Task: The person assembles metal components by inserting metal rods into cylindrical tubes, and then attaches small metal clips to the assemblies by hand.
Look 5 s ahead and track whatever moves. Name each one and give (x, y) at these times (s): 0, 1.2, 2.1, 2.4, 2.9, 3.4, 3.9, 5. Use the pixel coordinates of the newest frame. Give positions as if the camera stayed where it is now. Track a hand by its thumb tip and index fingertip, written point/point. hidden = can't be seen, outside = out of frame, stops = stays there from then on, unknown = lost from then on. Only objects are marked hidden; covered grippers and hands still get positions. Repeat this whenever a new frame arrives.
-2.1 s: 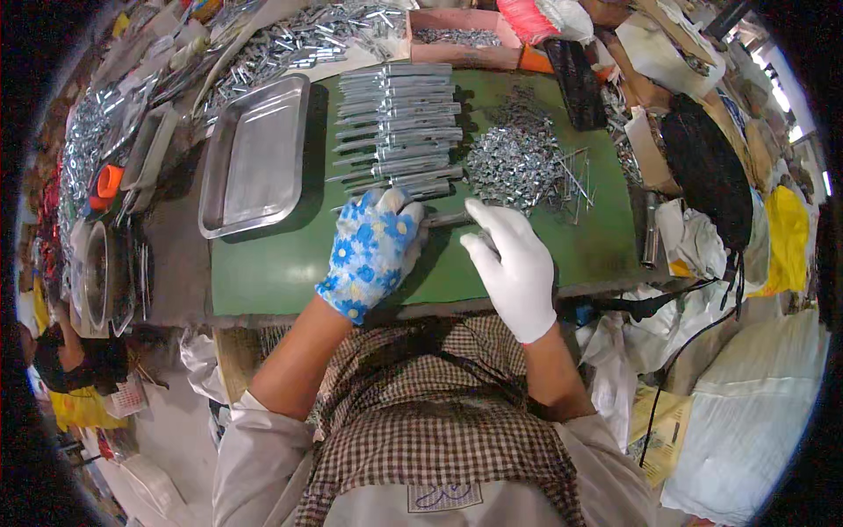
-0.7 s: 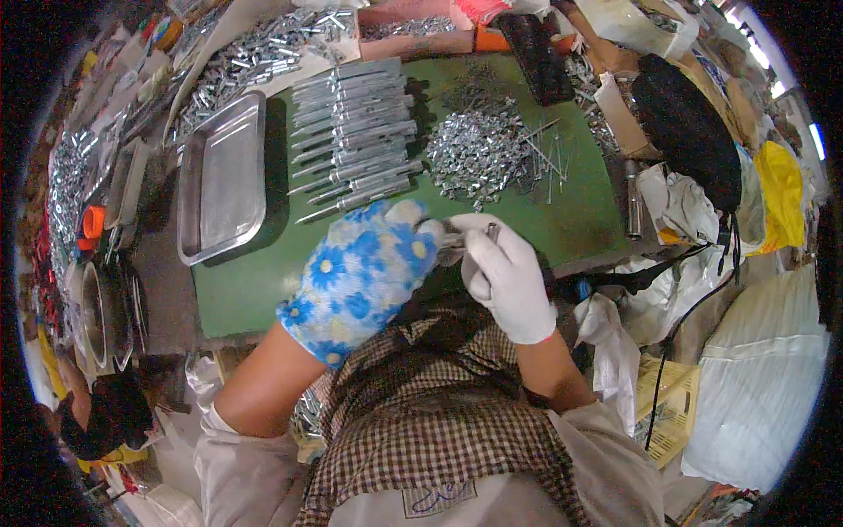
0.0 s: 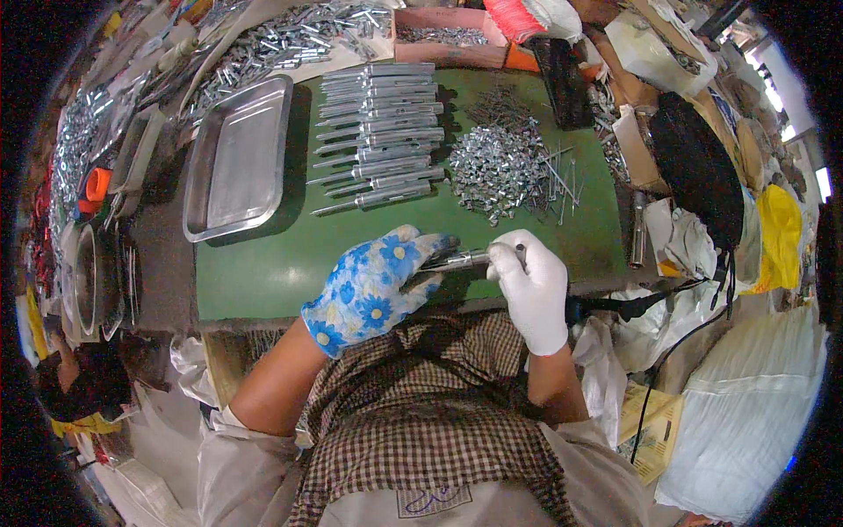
metal tube and rod assembly: (441, 263) (451, 263) (463, 267) (466, 264) (469, 264) (473, 266) (478, 261) hidden
slim metal hand tool: (519, 254) (520, 258) (499, 261) (503, 264) (530, 233) (508, 265) (541, 225) (520, 240)
left hand: (429, 282)/(442, 235) (442, 280)/(454, 246) (451, 288)/(464, 255) (452, 289)/(463, 255) (456, 282)/(465, 252) (454, 288)/(467, 256) (449, 276)/(466, 255) (291, 345)/(285, 313)
right hand: (490, 248)/(489, 254) (498, 249)/(498, 243) (494, 259)/(494, 251) (493, 262)/(498, 252) (518, 231)/(519, 221) (494, 265)/(498, 259) (564, 200)/(530, 228) (533, 209)/(506, 194)

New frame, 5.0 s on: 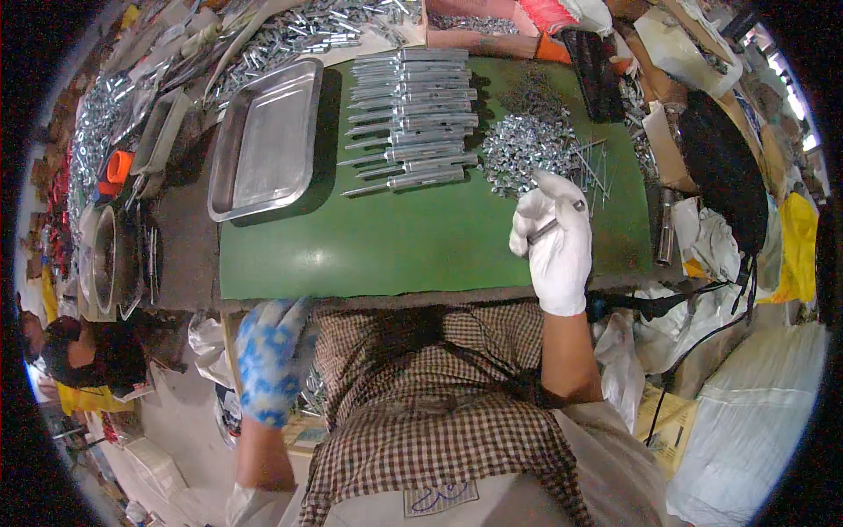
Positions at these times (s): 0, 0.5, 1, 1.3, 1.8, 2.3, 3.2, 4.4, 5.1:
metal tube and rod assembly: (415, 182) (440, 203) (482, 235) (469, 247) (473, 243) (473, 243) (474, 250) (500, 250) (505, 251)
slim metal hand tool: (548, 228) (550, 242) (524, 232) (525, 240) (538, 242) (532, 217) (537, 179) (524, 250) (549, 236)
left hand: (312, 329)/(308, 297) (431, 213)/(431, 186) (448, 243)/(457, 218) (442, 266)/(466, 223) (454, 262)/(472, 225) (448, 265)/(462, 232) (448, 273)/(462, 242) (481, 274)/(492, 242) (484, 270)/(494, 240)
right hand: (561, 197)/(534, 182) (545, 218)/(516, 213) (510, 233)/(492, 227) (511, 240)/(502, 243) (513, 238)/(512, 230) (509, 213)/(509, 204) (524, 177)/(524, 171) (520, 252)/(524, 239) (540, 233)/(544, 221)

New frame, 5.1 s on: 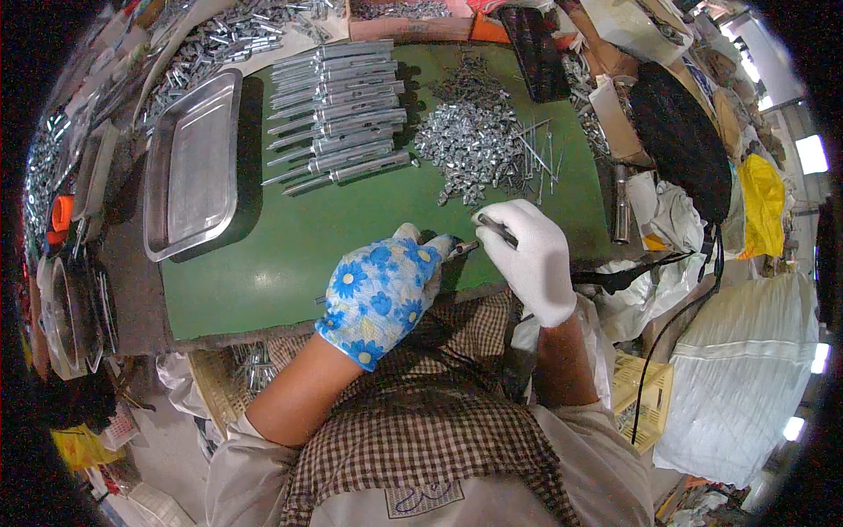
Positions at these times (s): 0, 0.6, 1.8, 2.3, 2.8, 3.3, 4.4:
metal tube and rod assembly: (452, 252) (451, 253) (451, 254) (452, 250) (452, 253) (456, 248) (327, 317)
slim metal hand tool: (498, 231) (486, 246) (485, 254) (484, 246) (476, 252) (519, 215) (510, 219)
left hand: (432, 275)/(439, 241) (430, 278)/(439, 244) (430, 277)/(439, 243) (427, 277)/(438, 245) (424, 274)/(440, 246) (418, 267)/(438, 243) (332, 331)/(312, 297)
right hand: (488, 229)/(491, 215) (475, 244)/(479, 231) (472, 255)/(475, 244) (464, 256)/(474, 247) (465, 257)/(473, 243) (540, 187)/(515, 225) (531, 188)/(511, 199)

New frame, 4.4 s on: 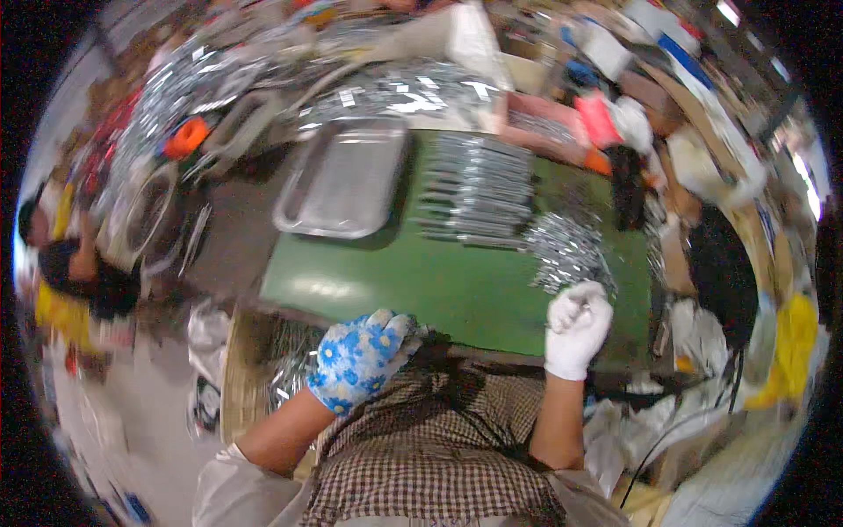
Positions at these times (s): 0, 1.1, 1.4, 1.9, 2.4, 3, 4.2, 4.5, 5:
metal tube and rod assembly: (479, 241) (482, 252) (485, 270) (490, 291) (499, 313) (497, 315) (519, 322) stops
slim metal hand tool: (577, 310) (571, 300) (563, 303) (564, 322) (543, 315) (545, 317) (561, 323) (566, 290) (537, 323)
left hand: (410, 348)/(408, 314) (466, 261)/(480, 236) (469, 282)/(481, 264) (473, 299)/(488, 274) (479, 317)/(496, 294) (485, 325)/(509, 299) (496, 331)/(510, 314) stops
right hand: (599, 289)/(582, 294) (559, 291)/(546, 283) (548, 297)/(538, 283) (552, 313)/(541, 294) (530, 313)/(517, 310) (532, 313)/(527, 317) (543, 318)/(548, 311) (556, 286)/(566, 284) (535, 325)/(540, 315)

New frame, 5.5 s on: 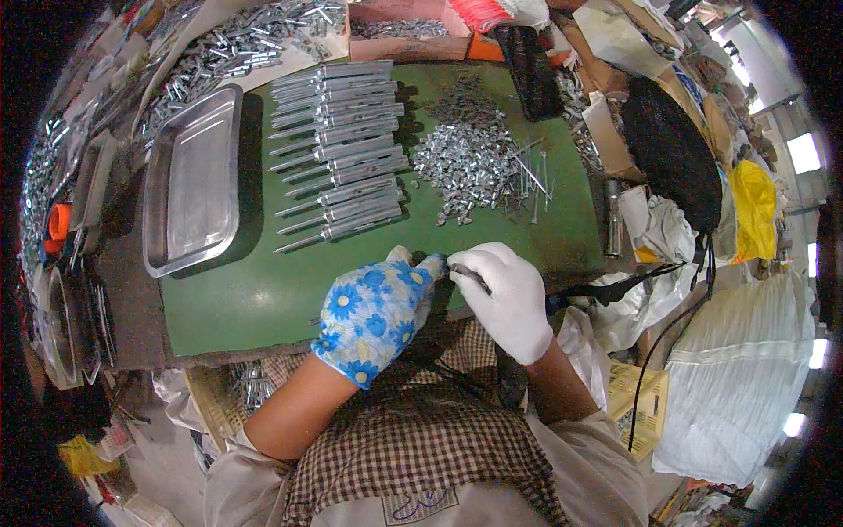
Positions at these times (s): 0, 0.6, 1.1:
slim metal hand tool: (470, 275) (473, 268) (515, 231)
right hand: (459, 275)/(458, 263) (460, 272)/(470, 262) (539, 200)/(505, 241)

